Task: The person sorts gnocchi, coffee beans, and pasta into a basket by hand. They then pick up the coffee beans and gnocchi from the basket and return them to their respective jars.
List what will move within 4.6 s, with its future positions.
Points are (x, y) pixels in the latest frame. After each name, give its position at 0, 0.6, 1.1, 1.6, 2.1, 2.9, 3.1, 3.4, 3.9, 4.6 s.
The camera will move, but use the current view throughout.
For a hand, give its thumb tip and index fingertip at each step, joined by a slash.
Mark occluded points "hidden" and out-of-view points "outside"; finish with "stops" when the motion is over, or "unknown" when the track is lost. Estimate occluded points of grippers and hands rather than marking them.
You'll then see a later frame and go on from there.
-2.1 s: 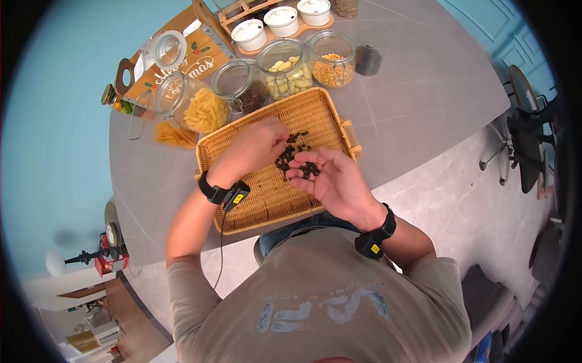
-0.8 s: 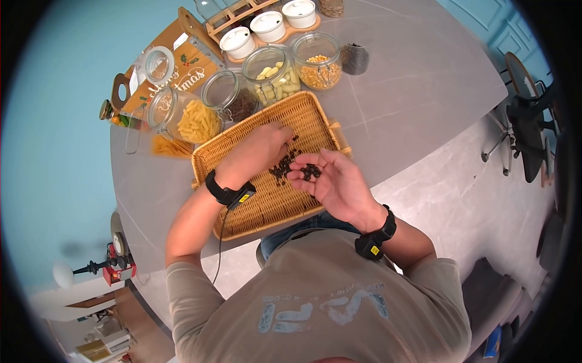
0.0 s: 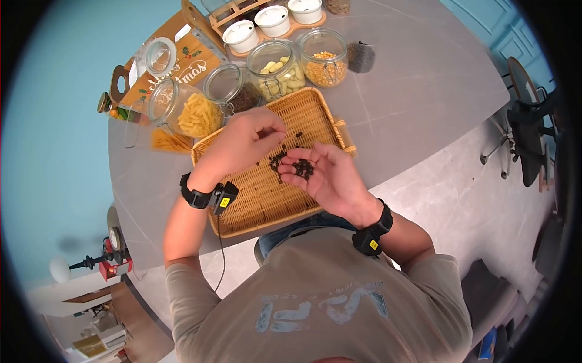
handful of coffee beans: (304, 169) (319, 161) (314, 163) (313, 171) (320, 162) (320, 158) (320, 159) (316, 161) (331, 157) (334, 152)
left hand: (280, 139)/(279, 133) (280, 140)/(281, 136) (282, 142)/(280, 137) (295, 139)/(304, 132) (280, 150)/(291, 142) (276, 145)/(276, 139) (276, 145)/(275, 139) (275, 139)/(273, 131) (286, 140)/(291, 131) (286, 146)/(287, 139)
right hand: (316, 143)/(292, 152) (333, 139)/(307, 147) (324, 140)/(301, 150) (323, 147)/(297, 159) (332, 139)/(306, 151) (333, 135)/(306, 145) (332, 136)/(306, 146) (327, 138)/(303, 148) (348, 133)/(319, 141) (351, 128)/(322, 136)

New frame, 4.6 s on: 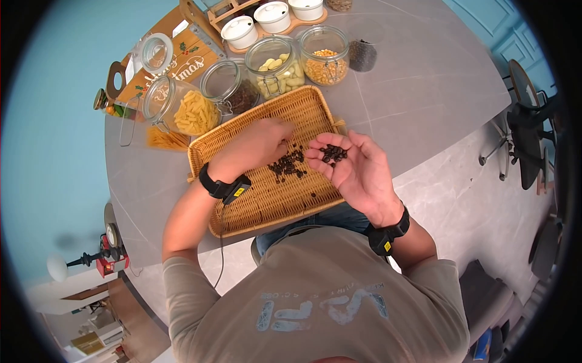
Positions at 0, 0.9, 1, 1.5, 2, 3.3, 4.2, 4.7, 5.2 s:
handful of coffee beans: (333, 153) (324, 162) (320, 164) (307, 167) (310, 161) (320, 159) (304, 175) (320, 160) (323, 158)
left hand: (284, 145)/(285, 138) (277, 147)/(280, 141) (273, 143)/(276, 136) (254, 145)/(259, 140) (267, 154)/(265, 147) (282, 176)/(282, 171) (274, 165)/(280, 155) (284, 188)/(289, 172) (293, 176)/(296, 170)
right hand: (352, 129)/(322, 137) (339, 139)/(311, 146) (333, 141)/(307, 150) (318, 144)/(293, 154) (322, 137)/(297, 146) (336, 133)/(309, 142) (311, 153)/(291, 162) (335, 135)/(305, 145) (340, 133)/(308, 143)

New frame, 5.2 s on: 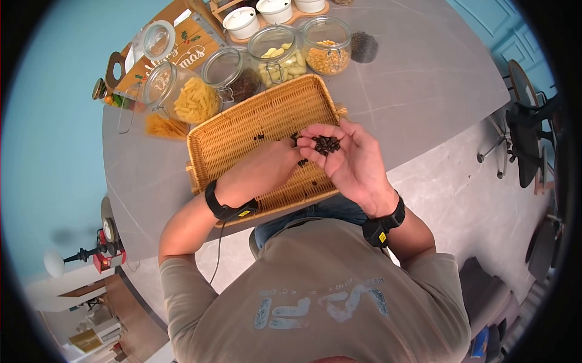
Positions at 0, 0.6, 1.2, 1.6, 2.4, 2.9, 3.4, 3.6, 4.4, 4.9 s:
handful of coffee beans: (326, 144) (314, 150) (315, 148) (316, 149) (301, 160) (309, 149) (310, 151) (309, 152) (296, 166) (322, 142)
left hand: (294, 164)/(298, 158) (273, 149)/(271, 139) (276, 173)/(276, 162) (279, 172)/(282, 166) (272, 160)/(273, 154) (271, 170)/(269, 157) (274, 165)/(274, 160) (274, 166)/(273, 160) (281, 169)/(293, 153) (257, 156)/(259, 146)
right hand: (343, 119)/(312, 128) (326, 127)/(300, 136) (328, 125)/(301, 135) (328, 126)/(301, 136) (309, 135)/(286, 147) (321, 125)/(294, 136) (322, 126)/(294, 137) (320, 128)/(294, 139) (301, 140)/(281, 149) (339, 115)/(307, 125)

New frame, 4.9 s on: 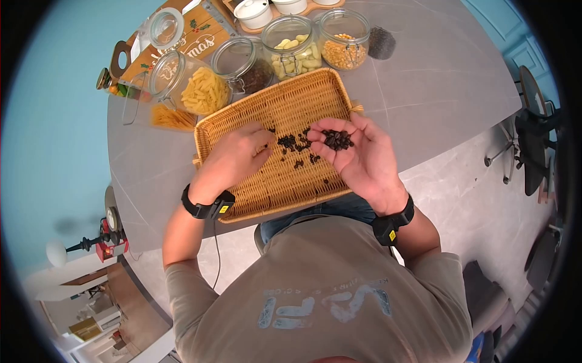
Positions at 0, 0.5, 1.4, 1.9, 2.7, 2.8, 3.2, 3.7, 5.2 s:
handful of coffee beans: (337, 140) (329, 144) (324, 146) (331, 147) (333, 146) (330, 147) (330, 151) (350, 137) (354, 136)
left hand: (268, 151)/(270, 141) (277, 152)/(275, 146) (282, 164)/(281, 157) (290, 159)/(290, 145) (287, 156)/(288, 150) (288, 150)/(289, 141) (313, 150)/(320, 139) (313, 164)/(316, 153) (314, 168)/(316, 162)
right hand: (355, 113)/(323, 122) (343, 119)/(316, 128) (336, 122)/(309, 131) (343, 123)/(318, 131) (347, 122)/(320, 130) (342, 123)/(318, 131) (342, 127)/(321, 134) (368, 113)/(337, 117) (369, 115)/(341, 116)

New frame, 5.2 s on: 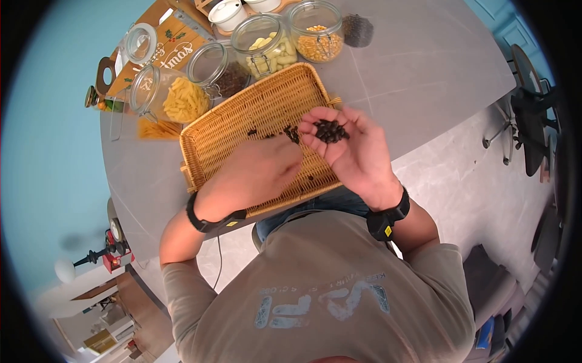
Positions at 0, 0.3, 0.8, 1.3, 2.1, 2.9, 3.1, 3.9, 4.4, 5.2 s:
handful of coffee beans: (330, 131) (321, 135) (320, 135) (307, 146) (320, 133) (309, 143) (305, 145) (304, 142) (305, 140) (302, 144)
left hand: (293, 167)/(293, 161) (305, 182)/(304, 176) (306, 182)/(310, 179) (292, 145)/(292, 132) (272, 148)/(278, 137) (252, 132)/(253, 130) (251, 129)/(251, 125) (256, 154)/(262, 147) (260, 159)/(260, 152) (267, 160)/(266, 151)
right hand: (345, 108)/(314, 112) (336, 109)/(307, 114) (333, 109)/(301, 118) (316, 122)/(293, 127) (329, 117)/(302, 118) (316, 123)/(290, 131) (311, 124)/(286, 133) (310, 120)/(286, 128) (312, 117)/(287, 126) (310, 121)/(285, 132)

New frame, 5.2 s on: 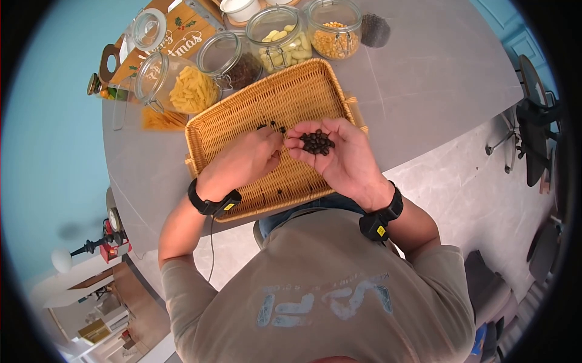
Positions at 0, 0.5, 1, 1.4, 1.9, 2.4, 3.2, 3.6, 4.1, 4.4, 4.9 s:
handful of coffee beans: (316, 142) (305, 153) (323, 137) (327, 133) (329, 135) (336, 129) (347, 125) (345, 131) (322, 144) (311, 152) (329, 136)
left hand: (277, 156)/(277, 147) (281, 149)/(286, 140) (276, 138)/(276, 132) (274, 137)/(274, 131) (290, 129)/(293, 122) (288, 137)/(289, 126) (291, 152)/(289, 143) (287, 153)/(286, 147) (271, 144)/(275, 132) (294, 154)/(297, 138) (275, 154)/(271, 149)
right hand: (325, 119)/(300, 129) (312, 131)/(290, 140) (335, 113)/(307, 120) (339, 111)/(311, 117) (340, 113)/(312, 119) (350, 106)/(321, 110) (363, 102)/(332, 104) (361, 106)/(330, 109) (330, 121)/(304, 130) (319, 129)/(292, 138) (341, 112)/(314, 119)

